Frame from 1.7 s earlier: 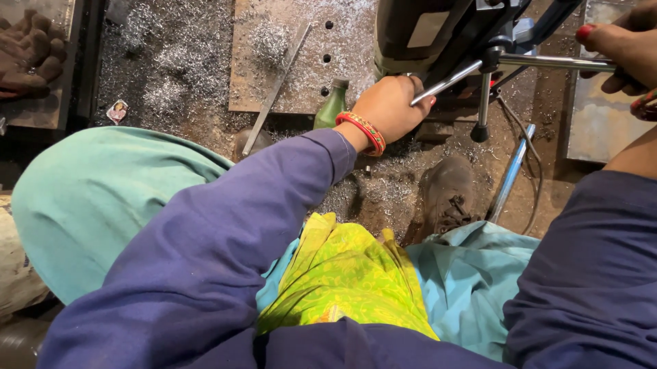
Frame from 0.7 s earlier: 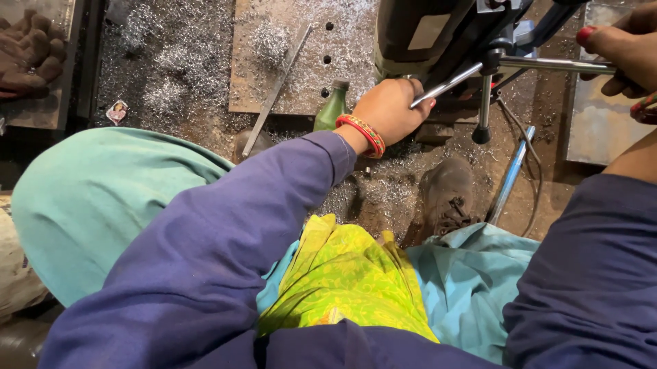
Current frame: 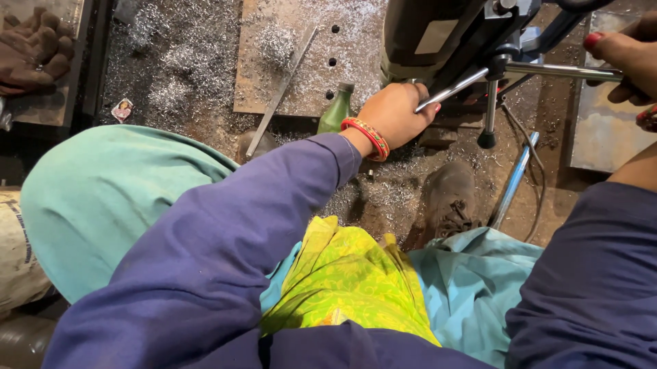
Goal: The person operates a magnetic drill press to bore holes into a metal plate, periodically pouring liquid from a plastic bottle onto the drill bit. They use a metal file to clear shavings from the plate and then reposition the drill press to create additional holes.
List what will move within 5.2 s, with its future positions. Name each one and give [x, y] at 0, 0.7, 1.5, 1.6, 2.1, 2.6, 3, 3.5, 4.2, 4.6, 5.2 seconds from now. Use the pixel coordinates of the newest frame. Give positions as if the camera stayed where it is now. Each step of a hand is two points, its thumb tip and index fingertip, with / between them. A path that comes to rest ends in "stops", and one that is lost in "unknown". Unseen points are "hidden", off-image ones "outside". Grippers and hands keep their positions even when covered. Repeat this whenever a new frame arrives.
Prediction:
green plastic bottle: [335, 117] [335, 117] [335, 117] [335, 117] [335, 117] [335, 117] [335, 117] [335, 117] [335, 117] [335, 117] [343, 144]
three-spoke drill feed handle: [498, 66] [498, 66] [497, 66] [497, 66] [498, 67] [497, 67] [497, 67] [498, 68] [497, 66] [496, 69] [483, 73]
left hand: [438, 107]/[421, 109] [438, 107]/[422, 110] [437, 107]/[419, 110] [436, 107]/[419, 111] [437, 109]/[420, 113] [436, 109]/[420, 112] [436, 109]/[419, 112] [435, 110]/[420, 113] [435, 109]/[419, 114] [382, 124]/[367, 112] [339, 172]/[313, 151]
right hand: [597, 44]/[604, 61] [597, 43]/[600, 65] [594, 52]/[598, 64] [596, 54]/[600, 65] [595, 61]/[600, 70] [593, 64]/[599, 70] [592, 67]/[598, 71] [589, 68]/[595, 70] [577, 61]/[578, 55] [584, 71]/[584, 67] [559, 77]/[559, 84]

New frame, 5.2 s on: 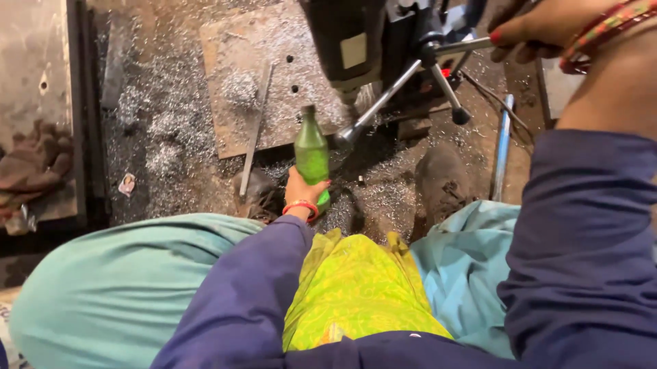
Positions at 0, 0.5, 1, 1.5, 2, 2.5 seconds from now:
left hand: [329, 181]/[302, 168] [300, 182]/[278, 156] [302, 186]/[285, 163] [306, 185]/[288, 164] [325, 181]/[294, 175] [298, 119]/[295, 117]
right hand: [499, 38]/[505, 43] [490, 35]/[490, 38] [487, 31]/[488, 35] [486, 27]/[488, 32] [493, 33]/[498, 38] [490, 32]/[495, 34]

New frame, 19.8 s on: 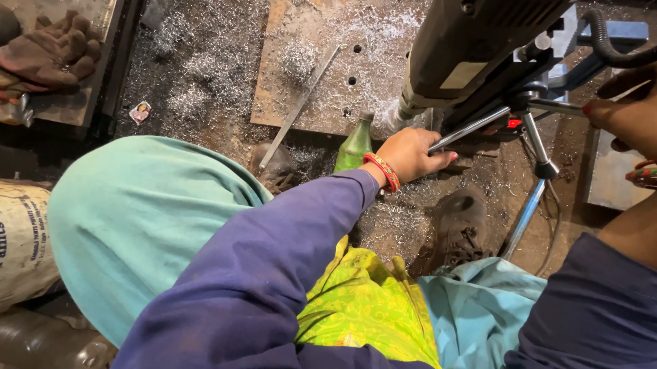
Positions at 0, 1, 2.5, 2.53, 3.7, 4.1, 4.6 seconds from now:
green plastic bottle: [353, 151] [353, 151] [353, 151] [353, 151] [350, 170] [352, 168] [341, 166]
three-spoke drill feed handle: [519, 103] [521, 102] [523, 99] [524, 99] [507, 112] [517, 106] [521, 101]
left hand: [455, 158]/[435, 157] [455, 158]/[436, 157] [456, 157]/[438, 154] [456, 157]/[438, 153] [360, 197]/[329, 181] [350, 195]/[329, 171] [328, 179]/[327, 157]
right hand: [593, 105]/[607, 98] [593, 101]/[621, 86] [601, 101]/outside [601, 101]/outside [564, 115]/[596, 107] [574, 107]/[591, 122] [568, 94]/[583, 106]

